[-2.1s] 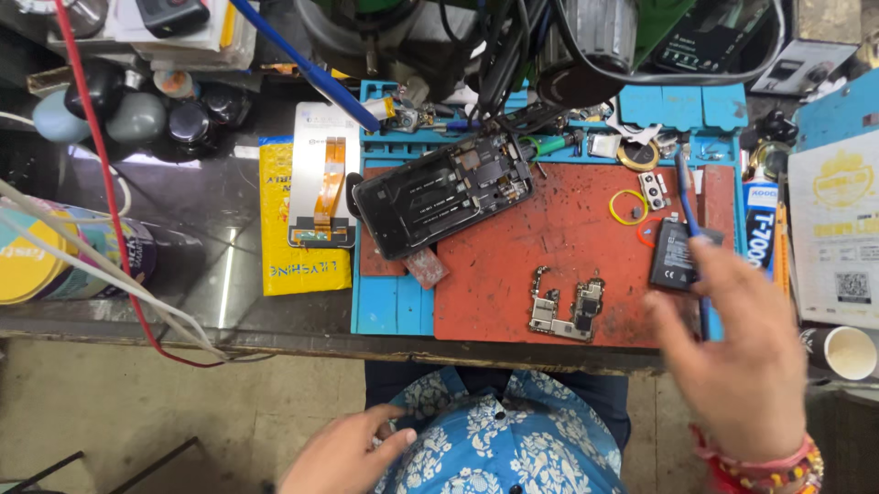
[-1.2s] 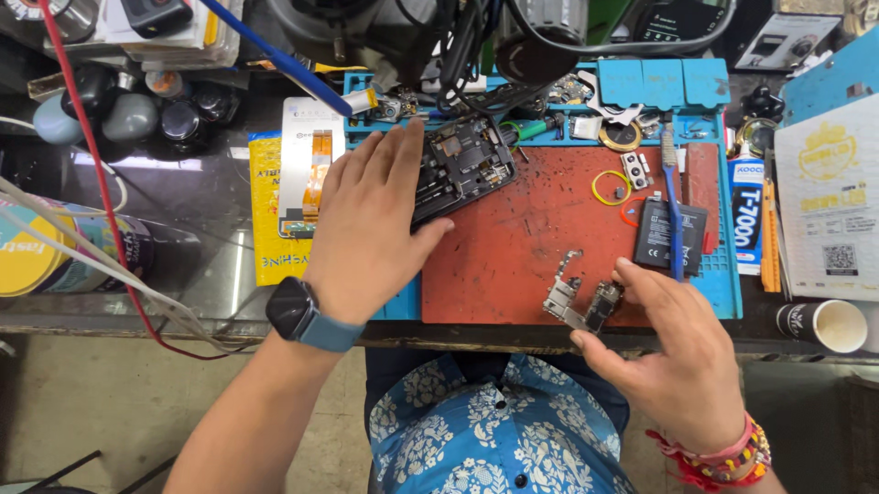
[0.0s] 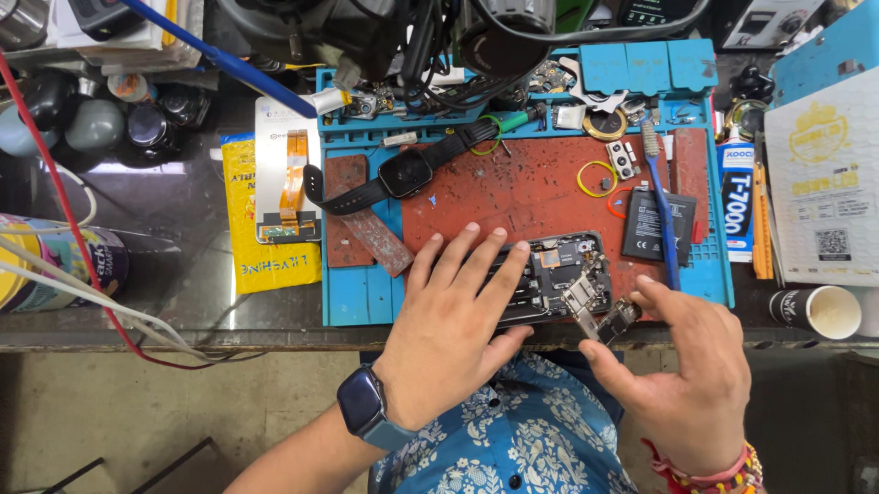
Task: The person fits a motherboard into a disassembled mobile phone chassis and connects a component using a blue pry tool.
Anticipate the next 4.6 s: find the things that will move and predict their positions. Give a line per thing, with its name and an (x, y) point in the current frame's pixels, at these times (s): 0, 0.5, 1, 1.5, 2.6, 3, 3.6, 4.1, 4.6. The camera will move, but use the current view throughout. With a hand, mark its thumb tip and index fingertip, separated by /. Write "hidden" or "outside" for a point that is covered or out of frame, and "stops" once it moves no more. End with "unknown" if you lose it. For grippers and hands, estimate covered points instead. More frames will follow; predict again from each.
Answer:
phone motherboard: (599, 305) (578, 282) (568, 281) (567, 282) (615, 319) (581, 271) (585, 280) (573, 280) (570, 280)
left hand: (523, 336)/(522, 246) (538, 338)/(530, 254) (537, 331)/(528, 251) (538, 331)/(524, 244) (540, 332)/(523, 243) (540, 328)/(533, 241) (542, 338)/(528, 248) (536, 338)/(524, 244) unknown
right hand: (591, 343)/(644, 284) (566, 320)/(610, 267) (550, 332)/(590, 282) (565, 332)/(593, 286) (622, 329)/(659, 318) (622, 226)/(637, 219) (586, 330)/(610, 248) (594, 325)/(572, 255) (590, 324)/(571, 254)

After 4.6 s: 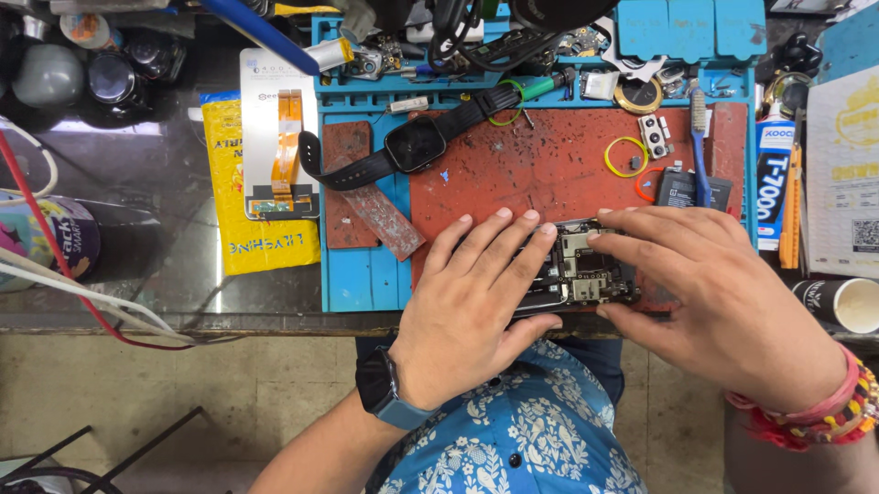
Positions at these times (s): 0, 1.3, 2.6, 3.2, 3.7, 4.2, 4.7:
phone motherboard: (595, 266) (592, 269) (594, 264) (593, 264) (593, 264) (577, 250) (551, 225)
right hand: (611, 313)/(598, 237) (610, 319)/(603, 245) (645, 311)/(641, 262) (631, 313)/(633, 278) (641, 308)/(636, 278) (665, 231)/(688, 193) (679, 155)/(668, 102)

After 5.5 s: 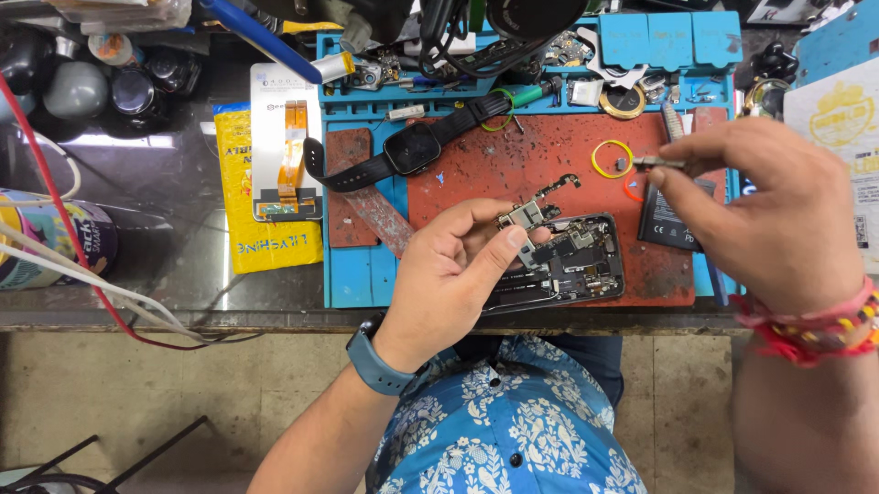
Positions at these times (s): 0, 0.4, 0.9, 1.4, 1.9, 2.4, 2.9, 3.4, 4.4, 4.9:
phone motherboard: (545, 225) (553, 236) (584, 269) (569, 265) (572, 280) (572, 279) (569, 275) (571, 276) (580, 291) (578, 290)
silver camera module: (659, 163) (621, 224) (630, 287) (644, 288) (644, 280) (650, 285) (655, 272) (616, 281) (588, 299) (586, 299)
left hand: (513, 236)/(520, 215) (511, 238)/(526, 216) (523, 281)/(572, 238) (547, 294)/(574, 282) (536, 291)/(574, 277) (537, 298)/(570, 280) (539, 292)/(572, 273) (536, 293)/(573, 270) (549, 314)/(580, 283) (544, 311)/(573, 285)
right hand: (662, 174)/(673, 156) (644, 231)/(644, 205) (642, 312)/(656, 278) (649, 307)/(675, 278) (658, 302)/(663, 258) (666, 294)/(631, 260) (674, 280)/(687, 256) (647, 297)/(660, 272) (622, 318)/(627, 292) (622, 311)/(627, 282)

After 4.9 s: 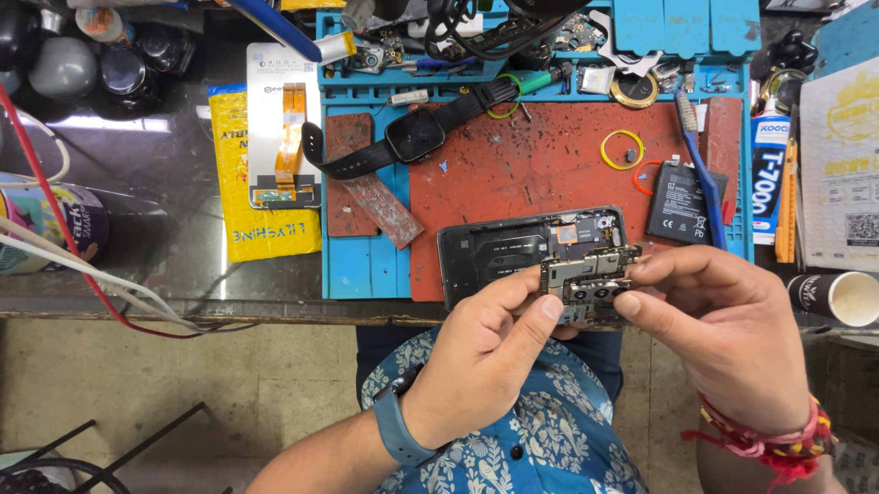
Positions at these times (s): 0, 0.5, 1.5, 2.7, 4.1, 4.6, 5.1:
phone motherboard: (588, 283) (588, 286) (593, 292) (594, 294) (605, 332) (607, 343) (603, 341)
left hand: (553, 305)/(584, 278) (554, 306)/(586, 281) (559, 313)/(589, 285) (561, 321)/(587, 288) (575, 348)/(593, 322) (577, 359)/(589, 331) (582, 358)/(589, 330)
right hand: (632, 305)/(638, 275) (632, 310)/(642, 289) (626, 307)/(641, 261) (626, 312)/(632, 272) (614, 340)/(626, 322) (611, 346)/(626, 326) (607, 349)/(618, 328)

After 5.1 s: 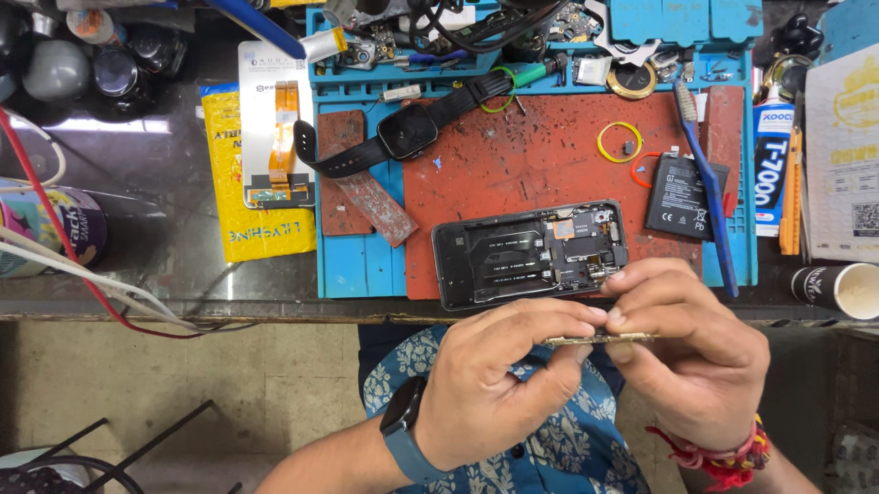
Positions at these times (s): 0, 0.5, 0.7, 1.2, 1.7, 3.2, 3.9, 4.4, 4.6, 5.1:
phone motherboard: (602, 339) (608, 335) (613, 334) (616, 346) (608, 332) (596, 314) (597, 347) (606, 325) (590, 304) (595, 319)
silver camera module: hidden hidden hidden hidden hidden (600, 317) (610, 353) (609, 321) (596, 317) (593, 332)
left hand: (579, 358)/(585, 329) (583, 352)/(595, 327) (589, 355)/(600, 324) (587, 362)/(603, 330) (584, 347)/(598, 316) (573, 337)/(582, 293) (575, 361)/(575, 276) (580, 344)/(590, 305) (564, 333)/(574, 308) (566, 337)/(579, 315)
right hand: (607, 347)/(618, 326) (596, 353)/(608, 320) (599, 345)/(613, 318) (600, 351)/(611, 327) (598, 345)/(612, 314) (604, 347)/(608, 296) (617, 370)/(623, 302) (621, 333)/(597, 298) (618, 333)/(619, 290) (590, 369)/(635, 323)

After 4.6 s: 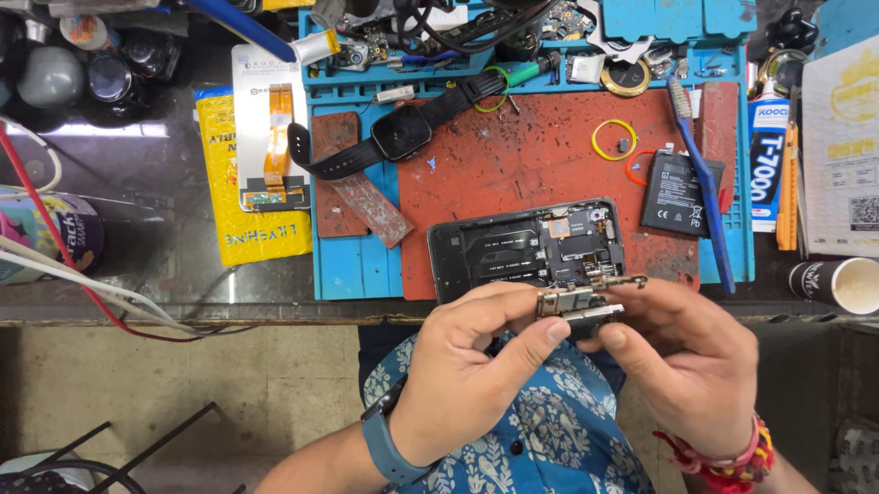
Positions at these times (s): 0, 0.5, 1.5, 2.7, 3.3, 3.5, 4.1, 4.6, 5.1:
phone motherboard: (585, 305) (590, 319) (583, 319) (583, 318) (605, 344) (606, 348) (602, 337) (596, 339) (568, 307)
silver camera module: (592, 317) (589, 332) (583, 335) (588, 329) (600, 336) (603, 335) (601, 322) (594, 326) (578, 318)
left hand: (559, 334)/(568, 309) (560, 338)/(573, 315) (553, 350)/(567, 322) (555, 346)/(565, 315) (564, 365)/(580, 340) (559, 375)/(581, 345) (564, 368)/(584, 338) (567, 370)/(579, 338) (550, 325)/(563, 294)
right hand: (615, 333)/(616, 290) (587, 369)/(631, 322) (582, 366)/(615, 319) (610, 340)/(621, 293) (613, 349)/(624, 327) (615, 355)/(631, 322) (608, 339)/(603, 294) (602, 351)/(601, 315) (601, 347)/(607, 288)

